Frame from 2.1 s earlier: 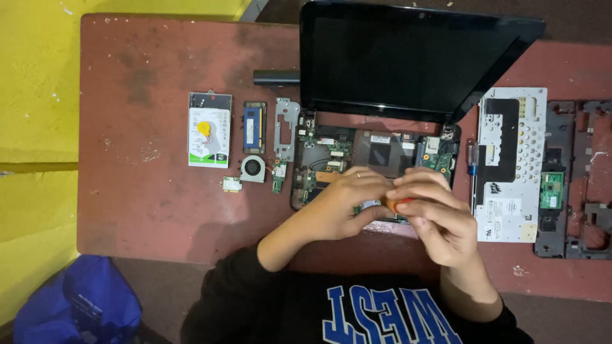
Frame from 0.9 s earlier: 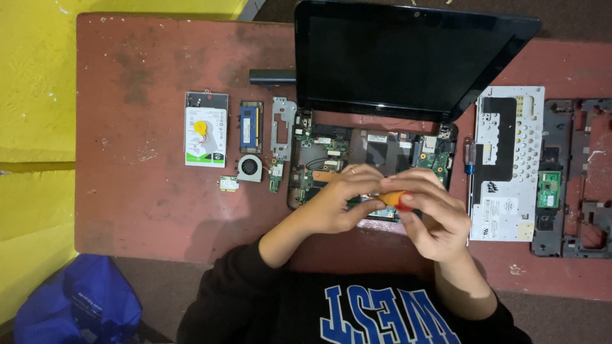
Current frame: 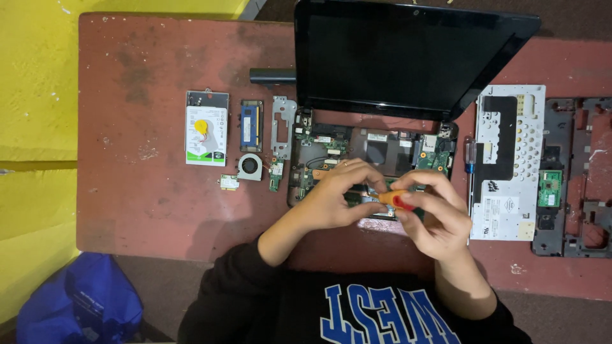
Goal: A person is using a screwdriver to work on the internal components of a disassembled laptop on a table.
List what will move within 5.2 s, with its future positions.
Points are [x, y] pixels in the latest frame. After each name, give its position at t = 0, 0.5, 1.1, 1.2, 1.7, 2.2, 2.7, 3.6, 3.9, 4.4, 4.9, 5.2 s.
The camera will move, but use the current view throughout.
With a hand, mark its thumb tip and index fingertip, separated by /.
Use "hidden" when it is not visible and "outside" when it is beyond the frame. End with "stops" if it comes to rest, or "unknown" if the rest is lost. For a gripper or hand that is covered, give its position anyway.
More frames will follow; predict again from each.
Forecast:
orange screwdriver with red cap: [390, 198] [387, 200] [400, 193] [403, 193] [417, 187] [420, 182] [409, 182] [410, 183] [410, 183] [402, 193] [393, 197] [380, 207]
left hand: [388, 211]/[384, 190] [389, 212]/[386, 192] [363, 199]/[367, 187] [363, 201]/[368, 187] [360, 199]/[361, 191] [258, 204]/[258, 200] [257, 206]/[258, 200] [237, 203]/[235, 196] [259, 201]/[259, 194] [260, 201]/[261, 191] [305, 226]/[305, 201] [349, 234]/[345, 198]
right hand: [395, 212]/[399, 199] [385, 216]/[397, 203] [417, 201]/[422, 194] [421, 200]/[427, 194] [443, 194]/[462, 181] [447, 183]/[464, 167] [431, 179]/[446, 167] [432, 180]/[447, 169] [432, 180]/[444, 171] [418, 206]/[427, 191] [385, 211]/[408, 195] [372, 220]/[396, 212]

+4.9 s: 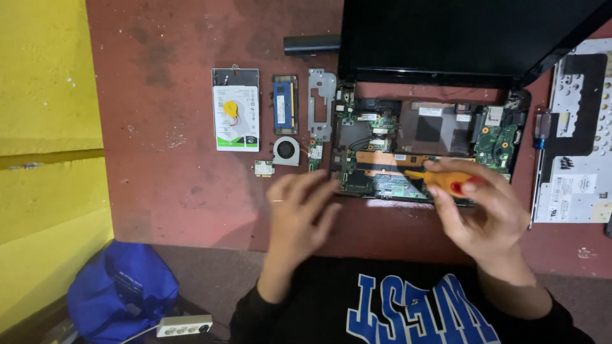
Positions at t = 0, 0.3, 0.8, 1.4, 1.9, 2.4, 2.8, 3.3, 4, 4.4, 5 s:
orange screwdriver with red cap: [442, 180] [425, 189] [422, 189] [415, 192] [409, 187] [405, 183] [404, 182] [402, 196] [402, 199] [401, 206] [399, 206]
left hand: [336, 206]/[336, 180] [384, 214]/[381, 176] [386, 205]/[384, 179] [384, 204]/[384, 179] [381, 204]/[381, 179] [381, 204]/[382, 179] [381, 203]/[382, 179] [379, 203]/[380, 181] [380, 203]/[380, 180] [380, 199]/[385, 173] [375, 207]/[402, 194]
right hand: [429, 192]/[462, 180] [414, 202]/[445, 198] [407, 192]/[432, 196] [404, 190]/[424, 194] [393, 184]/[406, 193] [397, 180]/[406, 187] [393, 183]/[403, 187] [389, 200]/[382, 206] [392, 220]/[390, 223] [393, 220]/[384, 216] [381, 238]/[381, 220]

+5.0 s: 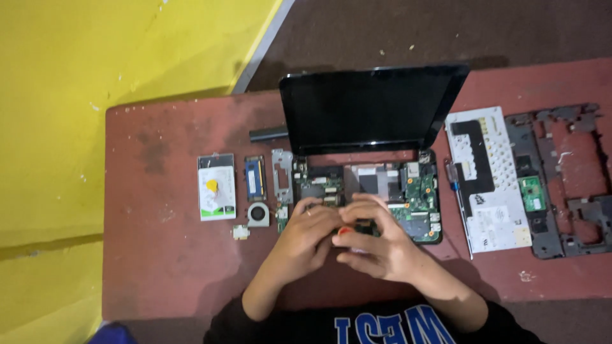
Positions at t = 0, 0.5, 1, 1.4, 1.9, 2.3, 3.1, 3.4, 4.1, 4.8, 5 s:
orange screwdriver with red cap: [345, 230] [341, 232] [346, 224] [347, 228] [348, 223] [344, 223] [347, 222] [349, 226] [353, 216] [364, 211] [374, 207]
left hand: [332, 239]/[346, 223] [347, 236]/[345, 220] [341, 229]/[350, 217] [349, 232]/[342, 220] [343, 223]/[351, 215] [350, 227]/[344, 213] [345, 225]/[349, 219] [348, 231]/[346, 216] [338, 231]/[339, 204] [335, 219]/[332, 217] [330, 220]/[326, 219]
right hand: [337, 259]/[333, 243] [341, 252]/[332, 240] [352, 234]/[343, 226] [343, 240]/[341, 229] [362, 234]/[347, 223] [360, 227]/[344, 218] [359, 227]/[343, 217] [350, 237]/[345, 223] [356, 219]/[355, 209] [378, 214]/[376, 199] [391, 209]/[394, 194]

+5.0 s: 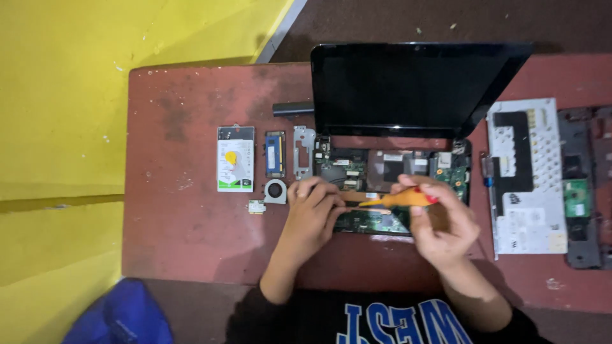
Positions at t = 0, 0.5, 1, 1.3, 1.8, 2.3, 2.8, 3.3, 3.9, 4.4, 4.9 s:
orange screwdriver with red cap: [398, 199] [402, 189] [388, 196] [389, 196] [392, 197] [379, 197] [370, 197] [365, 197] [356, 199] [364, 196] [356, 199]
left hand: [348, 208]/[343, 207] [278, 222]/[276, 216] [276, 218]/[274, 211] [276, 218]/[270, 210] [276, 222]/[270, 211] [359, 236]/[352, 214] [357, 232]/[354, 210] [355, 232]/[354, 209] [340, 197]/[355, 173] [359, 198]/[369, 183] [368, 202]/[355, 187]
right hand: [416, 202]/[422, 187] [413, 197]/[425, 171] [394, 209]/[402, 196] [396, 209]/[403, 193] [398, 210]/[405, 195] [372, 202]/[386, 194] [364, 200]/[375, 192] [361, 199]/[367, 195] [350, 217]/[346, 214] [369, 196]/[353, 187] [359, 205]/[349, 197]

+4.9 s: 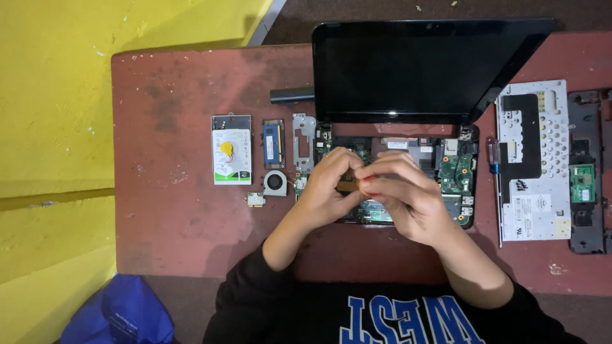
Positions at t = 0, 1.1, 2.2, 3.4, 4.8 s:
orange screwdriver with red cap: [364, 186] [374, 186] [373, 183] [392, 178] [409, 170]
left hand: [376, 189]/[363, 174] [367, 192]/[370, 178] [365, 188]/[376, 176] [353, 186]/[353, 176] [264, 207]/[262, 201]
right hand: [368, 193]/[357, 185] [381, 190]/[372, 180] [378, 185]/[365, 175] [410, 179]/[395, 175] [433, 175]/[440, 162]

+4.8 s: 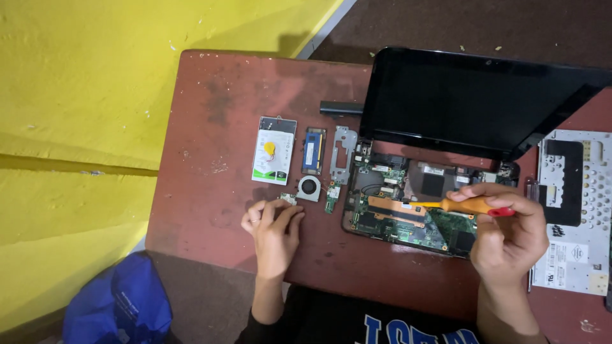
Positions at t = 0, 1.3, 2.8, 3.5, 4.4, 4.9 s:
orange screwdriver with red cap: [459, 204] [420, 216] [394, 208] [388, 206] [401, 198] [397, 199]
left hand: [301, 215]/[300, 208] [298, 215]/[296, 205] [379, 240]/[378, 213] [375, 208]/[389, 197] [392, 202]/[401, 191] [403, 213]/[401, 197]
right hand: [482, 213]/[494, 201] [421, 226]/[426, 214] [388, 213]/[393, 200] [389, 219]/[375, 204] [407, 205]/[401, 196] [407, 204]/[396, 195]

